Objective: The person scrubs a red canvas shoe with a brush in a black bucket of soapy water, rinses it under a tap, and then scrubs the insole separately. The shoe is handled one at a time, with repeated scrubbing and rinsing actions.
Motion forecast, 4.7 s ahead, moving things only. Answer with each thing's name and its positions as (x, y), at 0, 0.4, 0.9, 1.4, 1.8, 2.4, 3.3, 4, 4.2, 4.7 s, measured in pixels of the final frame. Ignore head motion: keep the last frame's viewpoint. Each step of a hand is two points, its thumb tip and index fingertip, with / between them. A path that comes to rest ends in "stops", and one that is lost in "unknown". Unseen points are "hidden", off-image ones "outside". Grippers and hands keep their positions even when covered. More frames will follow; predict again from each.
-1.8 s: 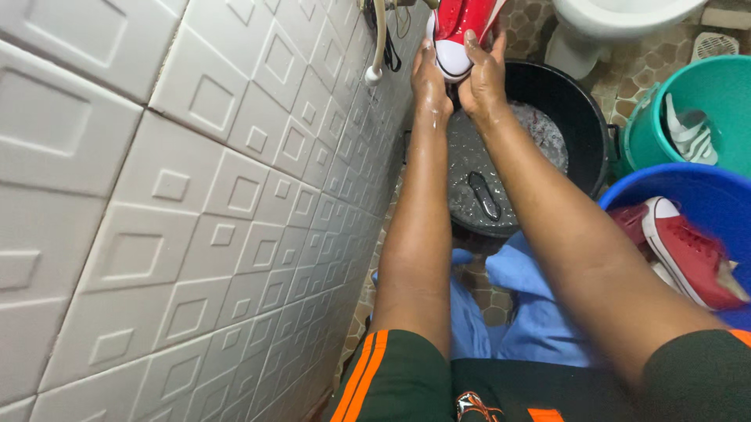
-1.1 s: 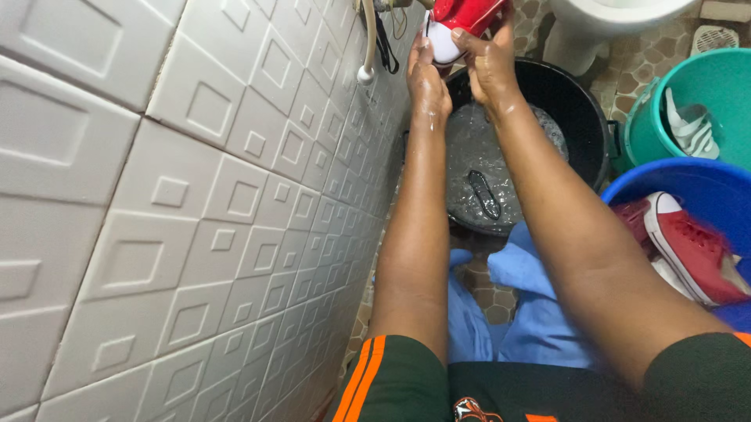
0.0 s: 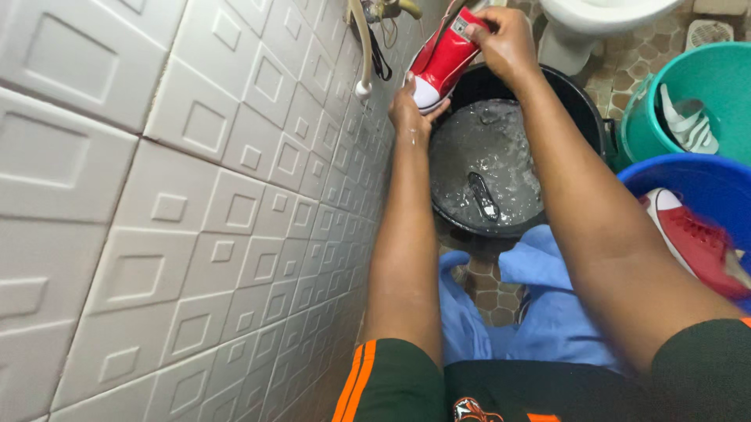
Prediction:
red canvas shoe: (445, 56) (427, 72) (422, 98) (418, 95) (418, 90) (432, 63) (466, 73) (505, 69) (524, 37) (516, 31)
left hand: (409, 71)/(417, 76) (400, 91)/(408, 96) (401, 102)/(393, 111) (400, 92)/(384, 100) (392, 91)/(384, 97) (389, 101)/(387, 98) (453, 71)/(435, 56) (504, 78)/(503, 43) (509, 85)/(524, 52) (486, 84)/(475, 8)
right hand: (468, 29)/(469, 23) (440, 37)/(442, 34) (448, 80)/(444, 77) (442, 92)/(436, 89) (452, 99)/(439, 83) (438, 86)/(426, 92) (451, 85)/(463, 77) (503, 48)/(483, 45) (534, 46)/(521, 28) (536, 9)/(498, 11)

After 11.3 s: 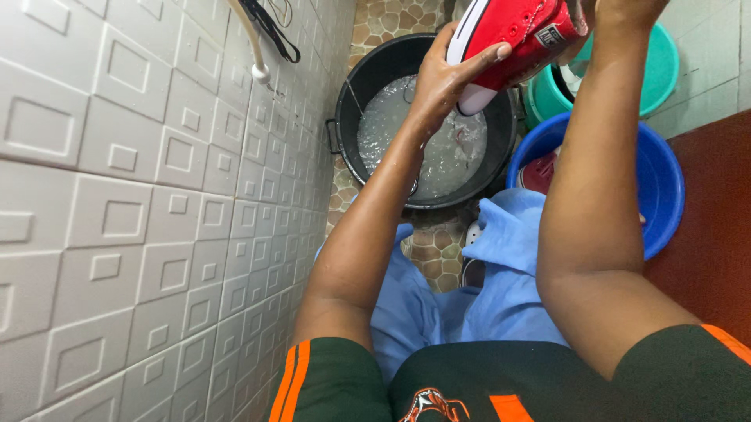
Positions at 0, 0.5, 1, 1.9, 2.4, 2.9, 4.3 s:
red canvas shoe: (510, 41) (503, 57) (386, 40) (325, 43) (316, 46) (318, 41) (329, 29)
beige insole: hidden hidden hidden (376, 86) (358, 86) (354, 84) (362, 79)
left hand: (502, 52)/(482, 27) (488, 52)/(500, 34) (383, 26)/(383, 15) (329, 32)/(326, 26) (321, 36)/(318, 32) (320, 33)/(304, 24) (331, 23)/(301, 13)

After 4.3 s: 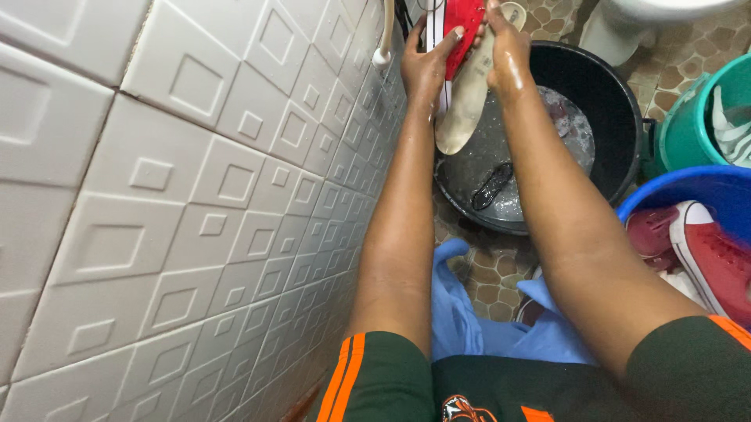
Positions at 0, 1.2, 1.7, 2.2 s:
red canvas shoe: (453, 35) (500, 63) (513, 69) (514, 73)
beige insole: (469, 89) (567, 150) (566, 141) (567, 139)
left hand: (460, 30)/(429, 15) (428, 36)/(502, 21) (435, 40)/(512, 21) (441, 42)/(517, 29)
right hand: (491, 3)/(484, 13) (508, 138)/(501, 126) (502, 134)/(497, 121) (504, 124)/(499, 115)

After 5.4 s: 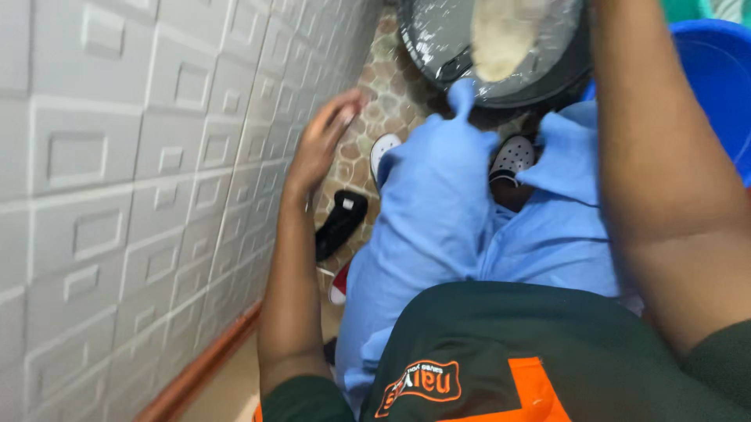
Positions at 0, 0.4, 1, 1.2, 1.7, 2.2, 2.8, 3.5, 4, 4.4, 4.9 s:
beige insole: hidden (496, 26) outside outside (581, 38) outside (567, 7) (570, 14) outside (565, 28) (558, 27)
black scrubbing brush: (455, 66) (455, 66) (585, 72) outside outside outside outside outside outside outside outside
left hand: (346, 116)/(353, 102) outside outside outside outside outside outside outside outside outside outside

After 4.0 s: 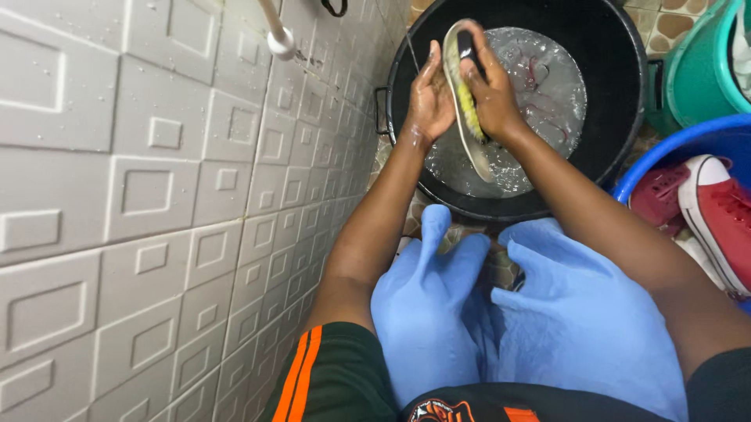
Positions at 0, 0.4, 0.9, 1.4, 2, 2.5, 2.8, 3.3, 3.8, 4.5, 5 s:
beige insole: (462, 105) (465, 137) (464, 133) (459, 126) (454, 126) (454, 114) (457, 110) (458, 112) (454, 118) (460, 98) (434, 105)
black scrubbing brush: (468, 82) (445, 66) (458, 59) (464, 68) (476, 45) (479, 38) (485, 32) (473, 72) (480, 46) (499, 17) (550, 146)
left hand: (429, 51)/(461, 47) (440, 49)/(467, 30) (436, 62)/(465, 80) (450, 66)/(466, 55) (451, 63)/(471, 58) (449, 65)/(472, 68) (444, 63)/(469, 79) (444, 54)/(470, 67) (447, 67)/(469, 80) (449, 72)/(462, 90) (406, 56)/(432, 33)
right hand: (456, 64)/(468, 24) (443, 80)/(451, 30) (446, 75)/(459, 22) (460, 73)/(477, 32) (459, 65)/(476, 12) (472, 48)/(489, 1) (460, 58)/(477, 10) (464, 81)/(485, 32) (474, 49)/(490, 2) (483, 39)/outside (535, 124)/(530, 113)

